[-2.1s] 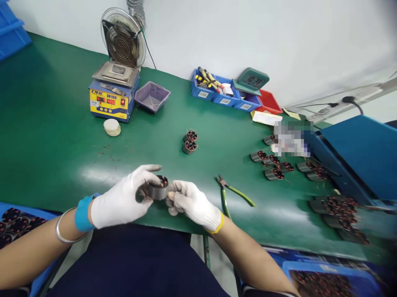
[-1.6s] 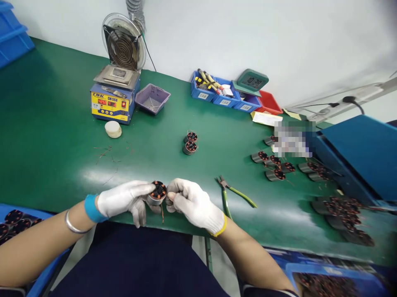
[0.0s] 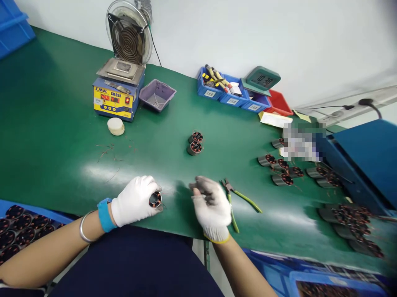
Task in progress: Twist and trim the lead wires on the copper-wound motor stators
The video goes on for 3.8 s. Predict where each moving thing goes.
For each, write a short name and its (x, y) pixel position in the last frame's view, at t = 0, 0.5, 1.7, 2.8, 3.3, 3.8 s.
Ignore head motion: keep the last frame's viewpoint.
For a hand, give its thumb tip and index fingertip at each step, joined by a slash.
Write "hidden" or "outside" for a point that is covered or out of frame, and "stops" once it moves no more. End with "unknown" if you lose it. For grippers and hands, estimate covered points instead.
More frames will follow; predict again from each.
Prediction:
copper-wound motor stator: (154, 199) (154, 198) (166, 185) (160, 188) (159, 187) (163, 179)
left hand: (161, 207)/(159, 192) (159, 206)/(153, 193) (171, 187)/(161, 182) (165, 191)/(158, 185) (166, 193)/(161, 181) (169, 181)/(164, 180)
right hand: (194, 192)/(194, 185) (187, 193)/(181, 193) (179, 173)/(179, 179) (190, 170)/(190, 173) (208, 167)/(206, 166) (238, 218)/(247, 198)

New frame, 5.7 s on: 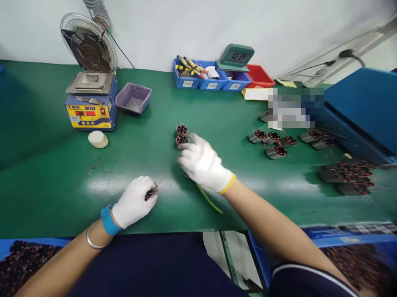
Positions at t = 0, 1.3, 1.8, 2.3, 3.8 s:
green-handled cutting pliers: (205, 192) (189, 206) (184, 201) (179, 197) (183, 201)
left hand: (154, 191)/(156, 194) (157, 186)/(158, 186) stops
right hand: (181, 165)/(179, 169) (190, 227)/(176, 209) unknown

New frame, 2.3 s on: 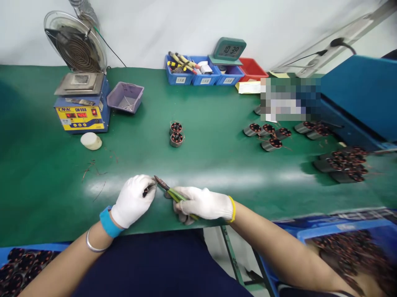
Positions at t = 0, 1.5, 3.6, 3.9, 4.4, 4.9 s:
copper-wound motor stator: (148, 191) (149, 190) (137, 189) (143, 185) (141, 181) (142, 180)
green-handled cutting pliers: (175, 196) (178, 199) (192, 179) (192, 179) (190, 172) (172, 198)
left hand: (152, 186)/(155, 187) (153, 187)/(155, 187) (143, 192)/(134, 187) (147, 190)/(146, 187) (148, 183)/(149, 187) (149, 180)/(148, 184)
right hand: (177, 211)/(167, 200) (181, 215)/(173, 204) (177, 176)/(172, 171) (199, 203)/(201, 168) (197, 181)/(193, 166) (183, 216)/(166, 200)

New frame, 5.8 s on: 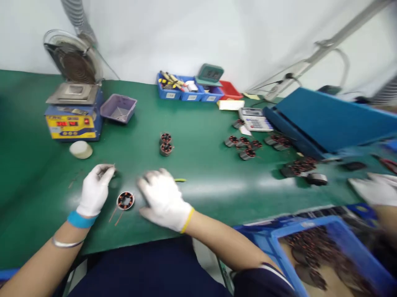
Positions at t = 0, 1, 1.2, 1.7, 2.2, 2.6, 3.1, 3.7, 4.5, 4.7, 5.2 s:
copper-wound motor stator: (166, 149) (166, 149) (166, 149) (166, 149) (166, 149) (166, 149) (166, 149) hidden hidden (62, 187) (65, 205)
copper-wound motor stator: (166, 139) (166, 139) (166, 139) (166, 139) (166, 139) (166, 139) (166, 139) (168, 141) (110, 157) (73, 168) (76, 183)
left hand: (114, 169)/(113, 167) (127, 175)/(123, 171) (127, 175)/(124, 173) (131, 177)/(128, 175) (130, 178)/(127, 176) (137, 178)/(134, 177) (136, 179)/(135, 175) (170, 149)/(168, 139) unknown
right hand: (138, 211)/(137, 186) (177, 192)/(179, 173) (216, 159)/(224, 150) (215, 153)/(227, 147) (208, 129)/(224, 126) (200, 120)/(208, 116) (182, 130)/(183, 125) (176, 167)/(187, 146) (141, 150)/(147, 130) (145, 138)/(149, 123) (113, 159)/(112, 140)

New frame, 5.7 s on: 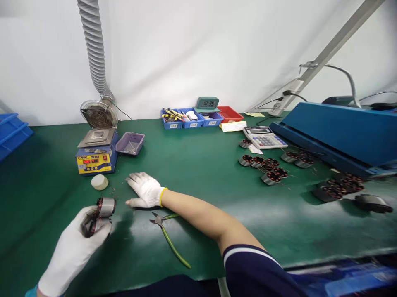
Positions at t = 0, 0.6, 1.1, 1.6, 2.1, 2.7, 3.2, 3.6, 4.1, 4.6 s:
green-handled cutting pliers: (169, 230) (169, 230) (169, 230) (169, 230) (169, 230) (198, 209) (207, 202) stops
copper-wound motor stator: (97, 226) (110, 214) (99, 213) (86, 212) (92, 207) (151, 196) (151, 210) (155, 217) stops
copper-wound motor stator: (106, 207) (113, 195) (101, 196) (85, 196) (94, 194) (151, 181) (142, 192) stops
left hand: (109, 221)/(101, 209) (118, 206)/(110, 202) unknown
right hand: (126, 202)/(127, 176) (157, 138)/(163, 131) (148, 163)/(148, 150) (105, 213)/(107, 187) (126, 234)/(129, 197) (193, 218)/(192, 196) (156, 206)/(150, 187) (170, 231)/(163, 212) (165, 209)/(170, 217) (165, 214)/(168, 217)

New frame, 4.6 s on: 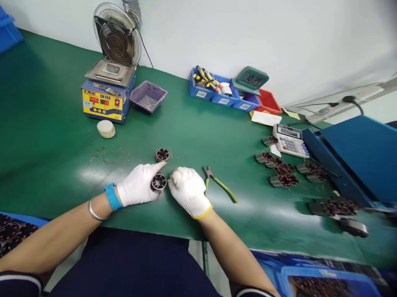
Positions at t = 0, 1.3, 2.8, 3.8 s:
copper-wound motor stator: (159, 182) (152, 182) (157, 185) (153, 187)
left hand: (156, 186)/(166, 163) (156, 187)/(157, 179) (159, 188)/(162, 185) (156, 185)/(160, 168)
right hand: (171, 180)/(172, 183) (171, 182)/(159, 178) (168, 183)/(170, 189) (168, 195)/(166, 181)

